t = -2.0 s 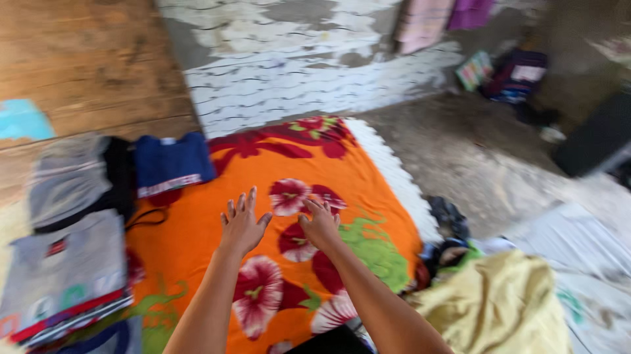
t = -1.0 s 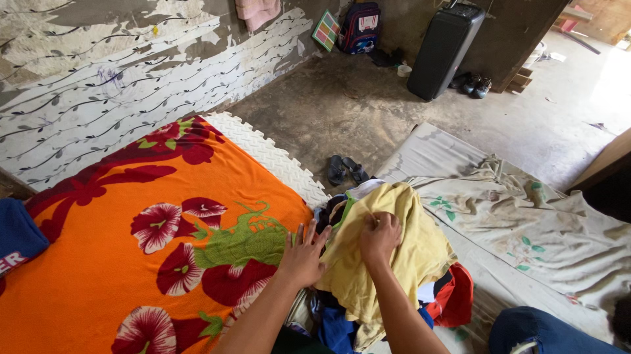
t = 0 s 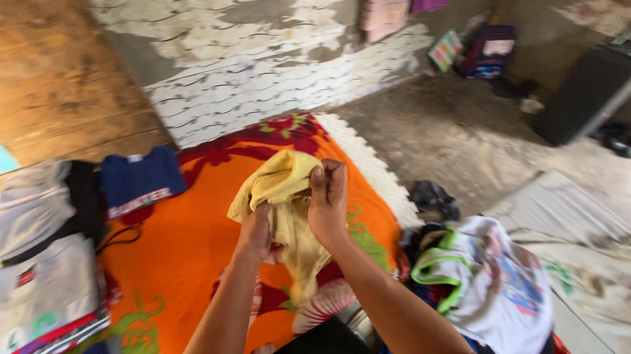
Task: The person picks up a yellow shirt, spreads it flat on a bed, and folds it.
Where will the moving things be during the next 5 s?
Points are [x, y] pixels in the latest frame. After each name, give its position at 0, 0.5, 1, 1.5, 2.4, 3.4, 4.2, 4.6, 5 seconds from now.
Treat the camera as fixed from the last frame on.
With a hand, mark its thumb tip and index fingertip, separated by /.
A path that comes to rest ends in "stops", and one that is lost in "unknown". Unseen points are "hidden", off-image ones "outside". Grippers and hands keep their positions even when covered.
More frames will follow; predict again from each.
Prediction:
yellow sleeveless shirt: [286, 211] [214, 262] [217, 264] [217, 267] [221, 251] [231, 252] [233, 255] [234, 254] [231, 241]
left hand: [275, 198]/[274, 183] [189, 248]/[204, 247] [194, 247]/[200, 239] [202, 246]/[198, 248] [116, 273]/[124, 268] [187, 236]/[192, 239] [195, 237]/[186, 227] [213, 246]/[217, 248] [175, 251]/[164, 248]
right hand: [317, 170]/[315, 170] [224, 227]/[226, 216] [209, 245]/[212, 241] [212, 242]/[212, 244] [301, 191]/[288, 192] [274, 202]/[266, 206] [264, 207]/[270, 220] [265, 203]/[258, 215] [280, 183]/[265, 187]

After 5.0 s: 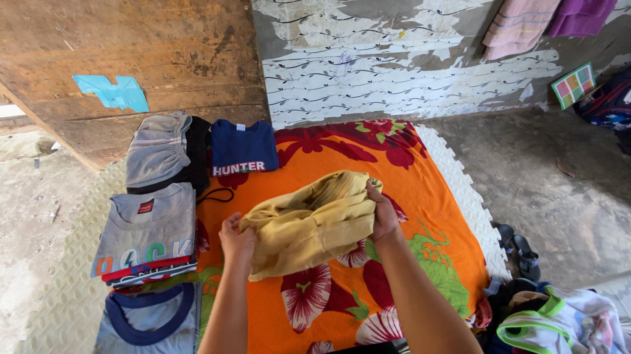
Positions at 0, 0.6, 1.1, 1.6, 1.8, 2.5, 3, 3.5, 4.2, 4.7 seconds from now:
yellow sleeveless shirt: [311, 226] [301, 240] [303, 227] [312, 218] [312, 218] [301, 224] [302, 227] [313, 223] [317, 222] [312, 227]
left hand: [255, 220]/[245, 215] [309, 213]/[313, 221] [239, 196]/[251, 204] [242, 198]/[248, 195] [245, 202]/[250, 196] [218, 219]/[241, 219] [252, 255]/[254, 241] [219, 206]/[227, 203] [204, 225]/[212, 197] [238, 259]/[237, 255]
right hand: [369, 182]/[351, 183] [325, 216]/[316, 206] [359, 202]/[353, 190] [386, 190]/[379, 179] [392, 187]/[385, 174] [370, 217]/[383, 213] [357, 229]/[348, 239] [411, 190]/[393, 189] [417, 198]/[403, 196] [391, 217]/[381, 224]

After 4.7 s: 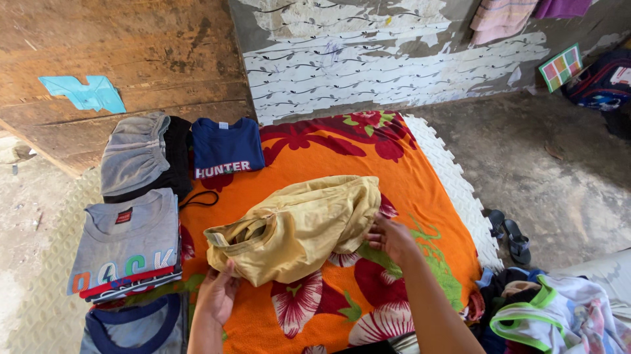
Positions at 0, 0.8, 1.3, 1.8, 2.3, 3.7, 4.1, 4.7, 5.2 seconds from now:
left hand: [225, 264]/[224, 259] [175, 202]/[184, 198] [217, 240]/[221, 241] [218, 239]/[228, 236] [176, 211]/[176, 210] [229, 204]/[227, 203] [231, 217]/[236, 209] [224, 228]/[211, 207] [240, 227]/[232, 222]
right hand: [381, 213]/[371, 220] [447, 166]/[437, 160] [391, 200]/[384, 200] [402, 196]/[392, 196] [437, 159]/[422, 162] [377, 194]/[383, 191] [377, 210]/[366, 191] [373, 201]/[369, 184] [392, 186]/[388, 179]

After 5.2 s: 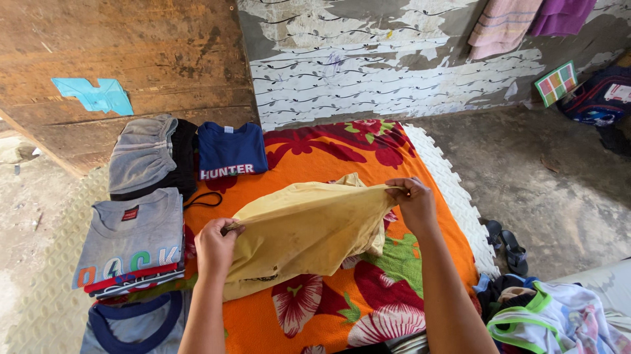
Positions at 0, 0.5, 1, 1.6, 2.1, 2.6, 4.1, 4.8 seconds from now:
yellow sleeveless shirt: [308, 231] [314, 227] [327, 230] [323, 234] [308, 232] [290, 157] [304, 217] [312, 239]
left hand: [243, 227]/[235, 222] [244, 224]/[237, 221] [236, 232]/[227, 228] [218, 230]/[204, 236] [194, 230]/[193, 228] [166, 121]/[168, 119] [209, 289]/[203, 271] [230, 269]/[218, 256]
right hand: [392, 190]/[388, 183] [415, 178]/[412, 183] [464, 173]/[461, 175] [441, 181]/[442, 183] [423, 176]/[421, 176] [443, 92]/[431, 90] [422, 243]/[428, 236] [407, 218]/[414, 213]

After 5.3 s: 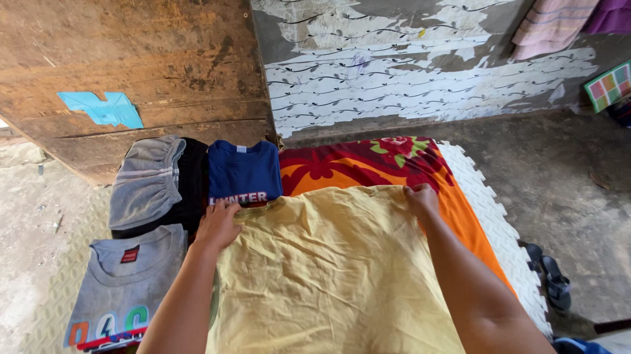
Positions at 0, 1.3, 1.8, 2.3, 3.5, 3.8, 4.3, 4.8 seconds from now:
yellow sleeveless shirt: [325, 275] [331, 287] [323, 286] [324, 306] [318, 290] [319, 287] [313, 301] [318, 297]
left hand: [240, 227]/[237, 208] [239, 269]/[223, 256] [203, 352]/outside outside [372, 285]/[361, 255] [378, 290]/[371, 266] outside/[409, 324] [389, 324]/[393, 311]
right hand: [405, 188]/[414, 192] [431, 230]/[439, 232] [450, 314]/[463, 321] [460, 337]/[475, 333] [384, 234]/[388, 230] [406, 232]/[412, 228] [423, 306]/[439, 299] [439, 282]/[444, 276]

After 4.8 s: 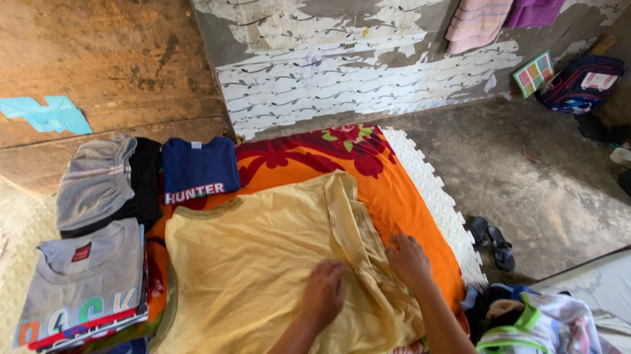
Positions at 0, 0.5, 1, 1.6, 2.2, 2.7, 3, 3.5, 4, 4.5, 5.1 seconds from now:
yellow sleeveless shirt: [281, 270] [281, 253] [278, 252] [281, 254] [279, 259] [280, 258] [281, 252] [281, 244] [280, 242] [285, 249] [289, 258]
left hand: [346, 285]/[349, 274] [315, 226]/[307, 203] [289, 218]/[291, 203] [267, 225]/[256, 207] [274, 231]/[260, 214] [293, 240]/[280, 217] [261, 203]/[244, 187] [248, 193]/[242, 198] [302, 219]/[295, 198] [258, 212]/[257, 198] [182, 207]/[176, 214]
right hand: [389, 246]/[395, 241] [358, 181]/[357, 177] [304, 221]/[310, 194] [342, 202]/[347, 181] [375, 207]/[379, 205] [371, 204]/[379, 207] [358, 173]/[364, 176] [354, 166]/[359, 168] [299, 201]/[300, 184] [332, 179]/[348, 163] [249, 213]/[249, 195]

